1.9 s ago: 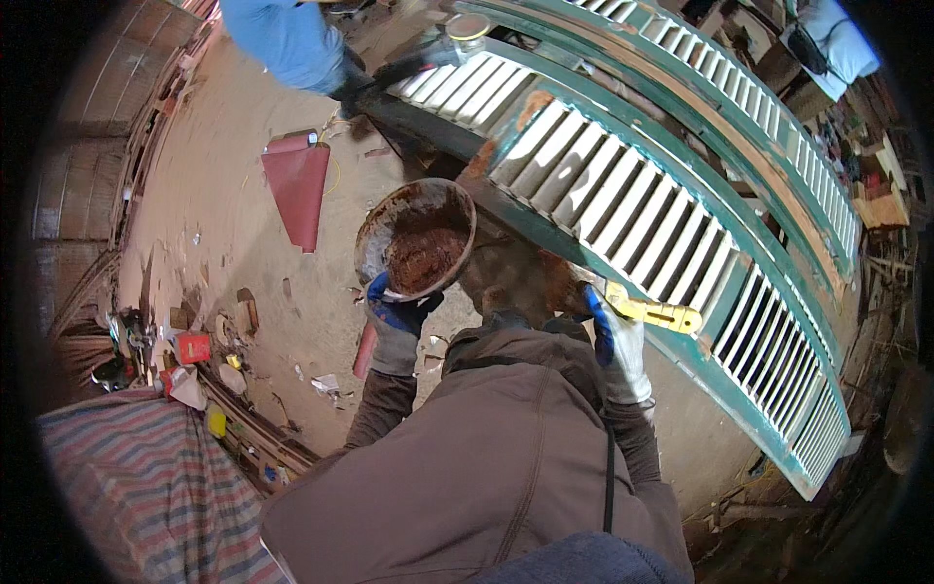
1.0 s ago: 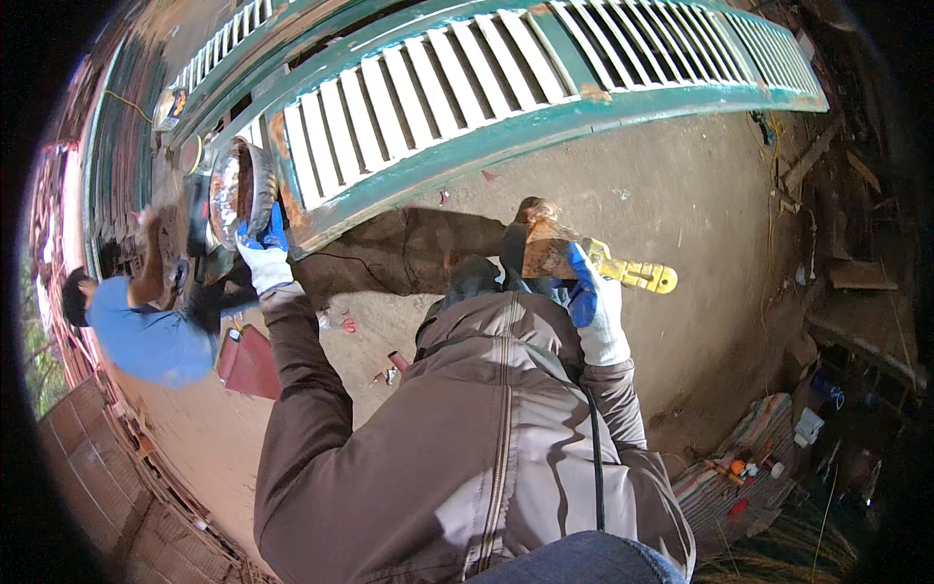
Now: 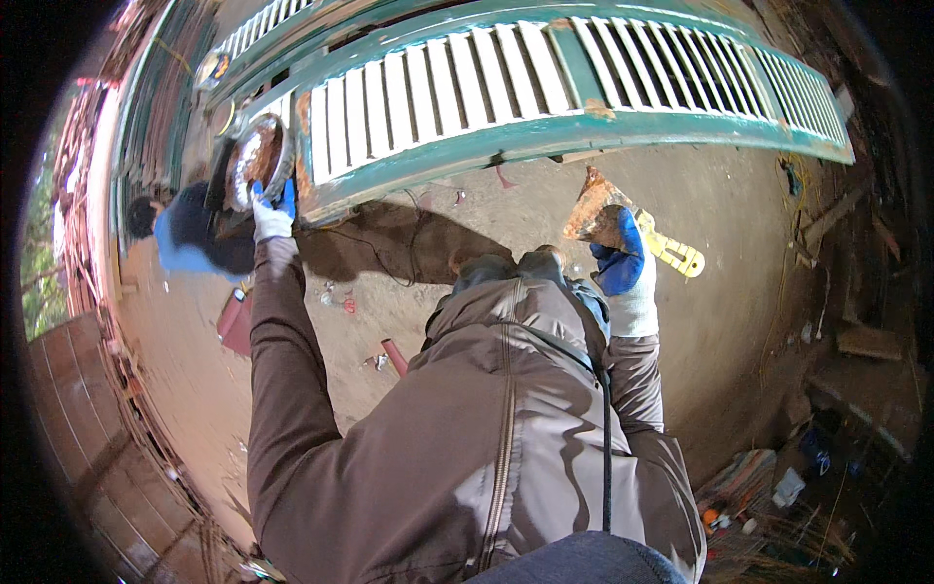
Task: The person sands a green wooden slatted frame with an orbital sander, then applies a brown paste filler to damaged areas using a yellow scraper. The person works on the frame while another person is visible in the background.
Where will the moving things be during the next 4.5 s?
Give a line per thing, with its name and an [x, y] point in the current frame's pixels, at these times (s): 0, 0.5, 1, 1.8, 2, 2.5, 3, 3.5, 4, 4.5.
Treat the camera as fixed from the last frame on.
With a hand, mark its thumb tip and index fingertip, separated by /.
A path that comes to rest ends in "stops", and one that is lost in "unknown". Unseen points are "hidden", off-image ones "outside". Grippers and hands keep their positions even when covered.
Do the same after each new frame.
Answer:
yellow-handled scraper: [649, 238] [576, 187] [446, 136] [277, 204] [266, 186] stops
electric disc sander: [219, 164] [219, 164] [219, 164] [234, 151] [208, 171] [237, 315] [579, 293] [633, 310] [526, 295] [369, 265]
left hand: [253, 181]/[267, 173] [258, 184]/[272, 177] [248, 202]/[267, 206] [240, 186]/[231, 170] [218, 194]/[218, 195] [254, 342]/[262, 339] [570, 340]/[565, 327] [617, 361]/[602, 329] [526, 353]/[522, 319] [394, 294]/[383, 272]
right hand: [628, 217]/[622, 211] [562, 172]/[548, 163] [429, 132]/[419, 132] [283, 180]/[269, 171] [331, 184]/[306, 154] [473, 256]/[498, 228] [595, 250]/[598, 234] [662, 281]/[644, 277] [533, 257]/[550, 242] [372, 279]/[389, 248]

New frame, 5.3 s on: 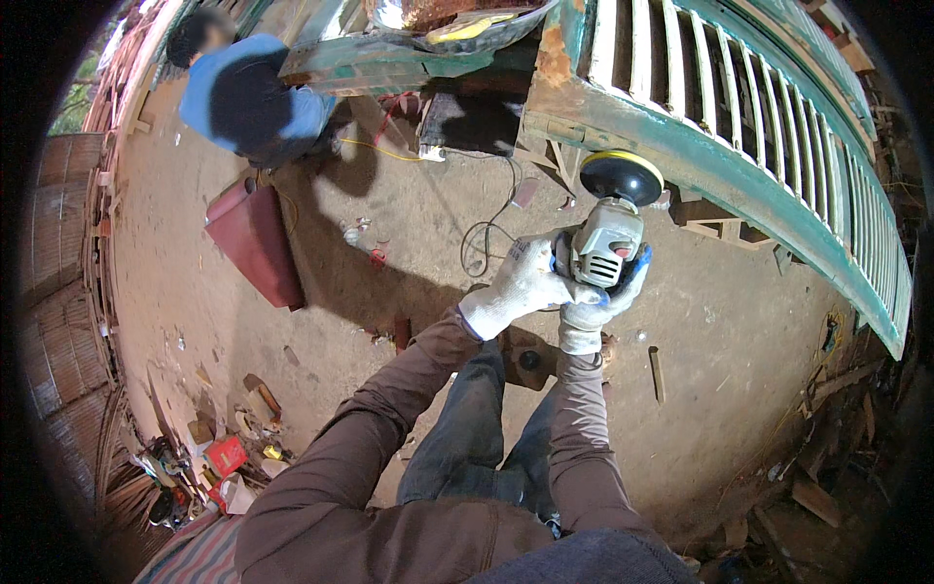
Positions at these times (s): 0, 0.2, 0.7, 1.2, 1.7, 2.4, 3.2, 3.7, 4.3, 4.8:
electric disc sander: [604, 242] [553, 231] [576, 238] [534, 224] [562, 246] [563, 214] [576, 223] [526, 301] [441, 168] [444, 164]
left hand: [592, 300]/[590, 253] [553, 292]/[550, 245] [569, 304]/[559, 261] [541, 297]/[536, 265] [572, 316]/[563, 297] [586, 296]/[574, 281] [593, 292]/[573, 304] [467, 390]/[483, 299] [354, 217]/[390, 136] [367, 206]/[409, 135]
right hand: [577, 258]/[635, 248] [548, 249]/[585, 223] [553, 260]/[605, 240] [524, 261]/[578, 208] [545, 285]/[613, 232] [559, 261]/[617, 190] [556, 270]/[632, 201] [552, 281]/[570, 261] [441, 169]/[499, 173] [461, 169]/[502, 170]

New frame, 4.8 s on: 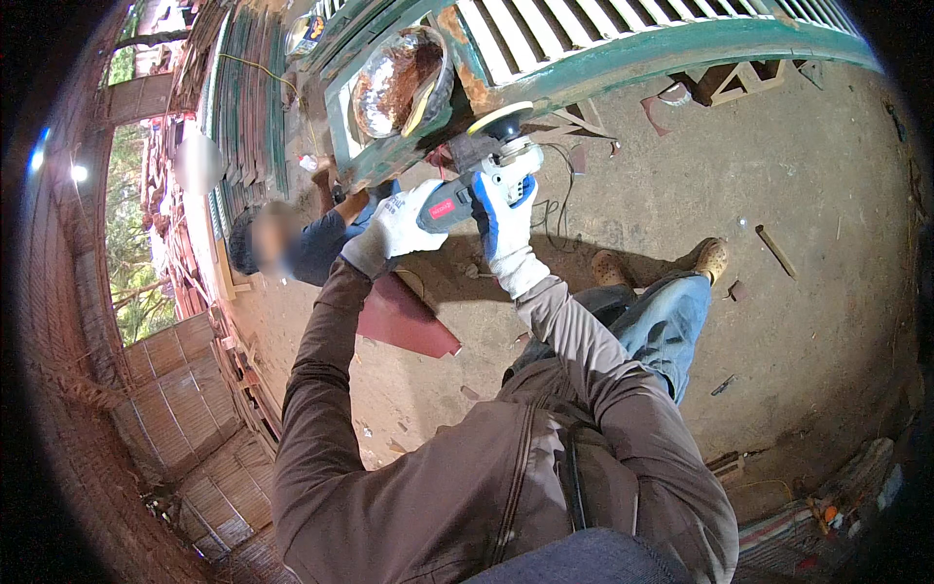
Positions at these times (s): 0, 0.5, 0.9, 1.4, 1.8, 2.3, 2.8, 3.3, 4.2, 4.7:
electric disc sander: [470, 184] [461, 189] [476, 173] [455, 192] [454, 193] [558, 229] [565, 185] [511, 173] [536, 166] [649, 121]
left hand: [445, 233]/[441, 181] [433, 237]/[433, 192] [443, 227]/[446, 180] [432, 246]/[424, 196] [431, 247]/[426, 200] [540, 311]/[533, 251] [535, 249]/[567, 226] [522, 197]/[534, 219] [565, 214]/[566, 198] [665, 157]/[677, 161]
right hand: [476, 182]/[507, 165] [468, 179]/[493, 167] [484, 166]/[509, 160] [462, 182]/[491, 168] [458, 186]/[487, 170] [528, 249]/[589, 200] [544, 219]/[585, 155] [512, 197]/[529, 143] [527, 200]/[552, 139] [643, 149]/[670, 96]

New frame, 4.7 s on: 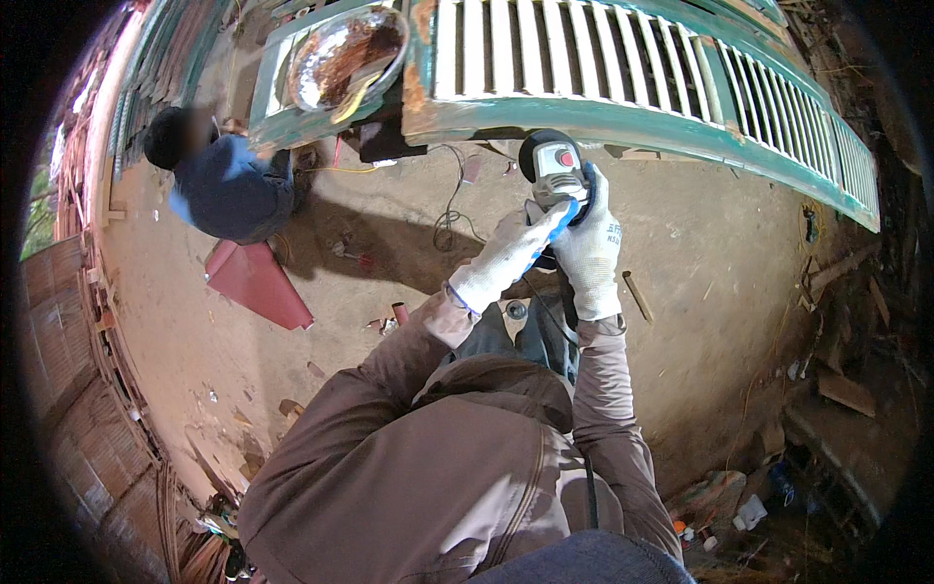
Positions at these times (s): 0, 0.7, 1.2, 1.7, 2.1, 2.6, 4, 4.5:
electric disc sander: [559, 178] [654, 192] [655, 189] [767, 218] [688, 200] [748, 221] [661, 204] [768, 228]
left hand: [560, 213]/[569, 217] [658, 228]/[655, 239] [662, 223]/[658, 236] [755, 253]/[764, 240] [670, 256]/[687, 231] [750, 259]/[735, 244] [668, 238]/[660, 211] [769, 261]/[758, 244]
right hand: [543, 202]/[587, 164] [644, 220]/[677, 177] [650, 215]/[681, 175] [758, 229]/[784, 215] [700, 228]/[721, 190] [735, 238]/[767, 220] [668, 223]/[684, 196] [758, 238]/[778, 229]

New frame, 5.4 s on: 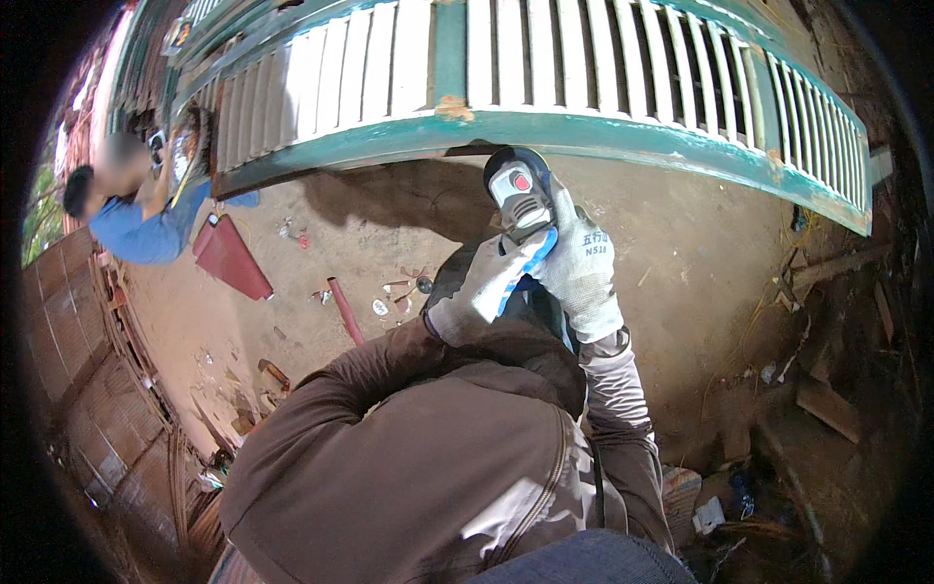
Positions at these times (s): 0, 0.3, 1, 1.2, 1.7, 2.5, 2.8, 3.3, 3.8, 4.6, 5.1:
electric disc sander: [521, 200] [629, 208] [792, 243] [746, 230] [775, 244] [763, 241] [693, 225] [740, 227] [722, 219] [780, 234] [825, 245]
left hand: [544, 234]/[545, 244] [650, 246]/[642, 253] [795, 276]/[776, 274] [754, 268]/[745, 259] [772, 280]/[756, 266] [759, 277]/[744, 257] [698, 258]/[693, 226] [736, 259]/[735, 230] [722, 253]/[721, 221] [789, 268]/[778, 265] [831, 272]/[818, 269]
right hand: [520, 236]/[555, 180] [623, 239]/[660, 192] [779, 261]/[806, 237] [739, 259]/[767, 223] [762, 258]/[788, 238] [747, 253]/[779, 238] [694, 241]/[714, 213] [731, 238]/[752, 223] [715, 233]/[740, 214] [774, 261]/[798, 226] [821, 263]/[835, 237]

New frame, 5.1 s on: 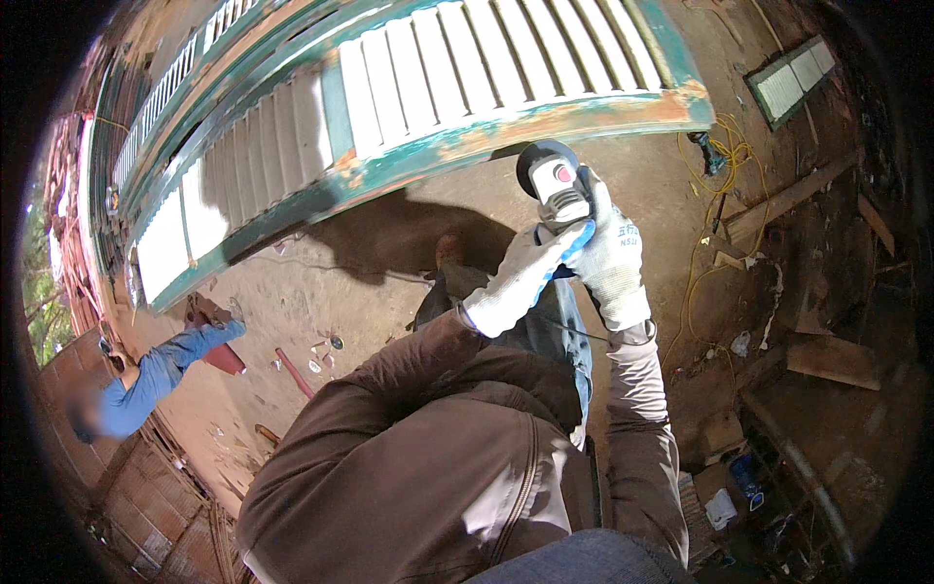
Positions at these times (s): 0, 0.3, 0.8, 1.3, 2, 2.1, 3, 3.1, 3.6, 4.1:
electric disc sander: [559, 193] [650, 175] [701, 177] [701, 169] [640, 192] [634, 187] [634, 175] [649, 176] [645, 173] [653, 228]
left hand: [582, 230]/[578, 233] [667, 214]/[653, 221] [708, 213]/[678, 223] [703, 203]/[676, 210] [645, 230]/[616, 204] [640, 226]/[610, 199] [634, 210]/[614, 182] [647, 210]/[624, 182] [645, 209]/[621, 182] [632, 273]/[613, 218]
right hand: [551, 226]/[587, 170] [634, 201]/[673, 164] [678, 188]/[721, 178] [684, 179]/[719, 172] [641, 200]/[659, 189] [631, 197]/[650, 184] [629, 183]/[639, 170] [639, 182]/[654, 171] [639, 181]/[658, 169] [677, 214]/[680, 206]

